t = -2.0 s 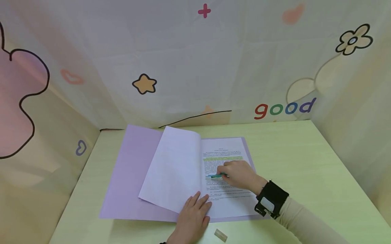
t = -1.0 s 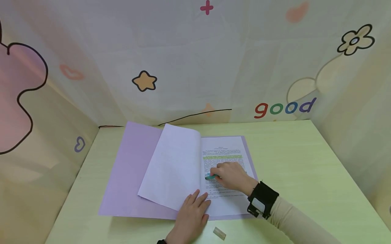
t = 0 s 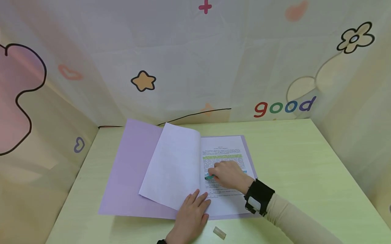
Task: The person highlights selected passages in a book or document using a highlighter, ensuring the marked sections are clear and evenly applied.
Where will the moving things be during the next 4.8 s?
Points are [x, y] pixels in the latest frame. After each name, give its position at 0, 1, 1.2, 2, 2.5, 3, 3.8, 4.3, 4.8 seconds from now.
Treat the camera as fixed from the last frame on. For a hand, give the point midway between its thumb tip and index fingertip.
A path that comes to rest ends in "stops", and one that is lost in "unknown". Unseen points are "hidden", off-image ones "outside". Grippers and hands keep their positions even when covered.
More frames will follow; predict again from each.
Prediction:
green highlighter pen: [213, 177] [215, 177] [217, 177] [225, 176] [228, 176] [232, 176] [238, 176] [243, 175] [247, 176]
right hand: [214, 172] [217, 171] [218, 172] [225, 171] [228, 172] [232, 172] [239, 172] [243, 172] [248, 172]

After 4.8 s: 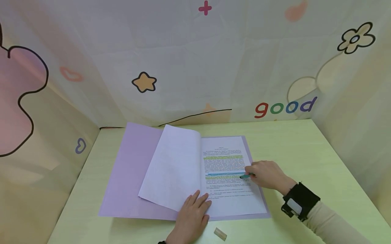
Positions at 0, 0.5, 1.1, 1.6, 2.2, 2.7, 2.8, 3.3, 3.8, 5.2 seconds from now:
green highlighter pen: [248, 176] [252, 176] [256, 176] [257, 176] [257, 175] [252, 174] [250, 173] [247, 173] [250, 169] [256, 167]
right hand: [248, 173] [252, 172] [255, 172] [256, 172] [256, 172] [250, 171] [249, 171] [246, 170] [248, 167] [254, 166]

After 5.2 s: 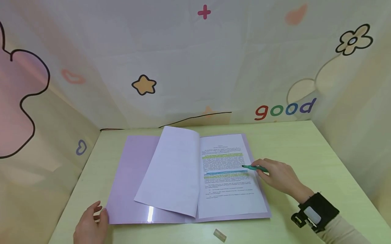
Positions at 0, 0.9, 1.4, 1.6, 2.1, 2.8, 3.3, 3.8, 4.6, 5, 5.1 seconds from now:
purple folder with printed pages: [188, 176] [188, 176] [188, 174] [191, 173] [199, 170] [213, 170] [221, 169] [224, 165] [227, 169] [226, 173] [226, 173]
green highlighter pen: [256, 168] [258, 168] [260, 165] [262, 162] [264, 163] [265, 162] [275, 155] [276, 152] [278, 152] [275, 153] [275, 154]
left hand: [112, 200] [115, 197] [114, 185] [120, 180] [148, 171] [184, 173] [208, 180] [219, 192] [220, 194] stops
right hand: [254, 167] [255, 166] [257, 163] [259, 162] [261, 162] [262, 160] [271, 154] stops

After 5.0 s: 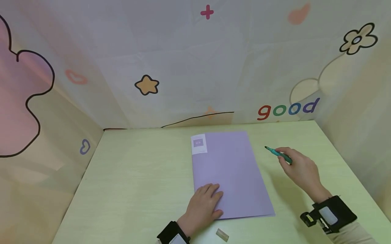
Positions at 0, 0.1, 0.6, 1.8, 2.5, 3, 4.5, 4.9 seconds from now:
purple folder with printed pages: [229, 174] [229, 174] [225, 173] [226, 170] stops
green highlighter pen: [279, 154] [278, 154] [275, 155] [276, 155] [279, 152] [279, 152] [267, 148] [259, 151]
clear highlighter cap: [222, 235] [222, 235] [222, 235] [222, 235] [222, 235] hidden [219, 189] [219, 177]
left hand: [223, 196] [223, 196] [217, 194] [220, 190] [229, 206] [232, 233] [219, 185] [219, 172]
right hand: [275, 152] [274, 153] [272, 153] [272, 153] [275, 151] [275, 151] [264, 148] [256, 151]

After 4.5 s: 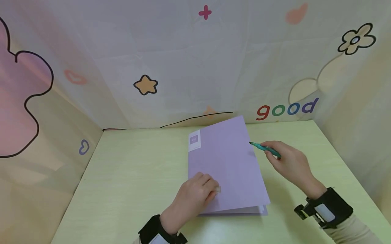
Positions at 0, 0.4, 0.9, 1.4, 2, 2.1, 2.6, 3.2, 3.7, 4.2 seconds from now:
green highlighter pen: [265, 148] [257, 151] [242, 163] [236, 170] [234, 173] [234, 173] [233, 174] [231, 175] stops
clear highlighter cap: [217, 189] [218, 177] [215, 169] [215, 169] [219, 172] [219, 172] [218, 173] [216, 174] stops
left hand: [217, 185] [218, 172] [218, 165] [218, 165] [221, 168] [222, 168] [221, 169] [218, 170] stops
right hand: [262, 148] [255, 151] [241, 163] [236, 168] [233, 170] [233, 170] [232, 173] [228, 173] stops

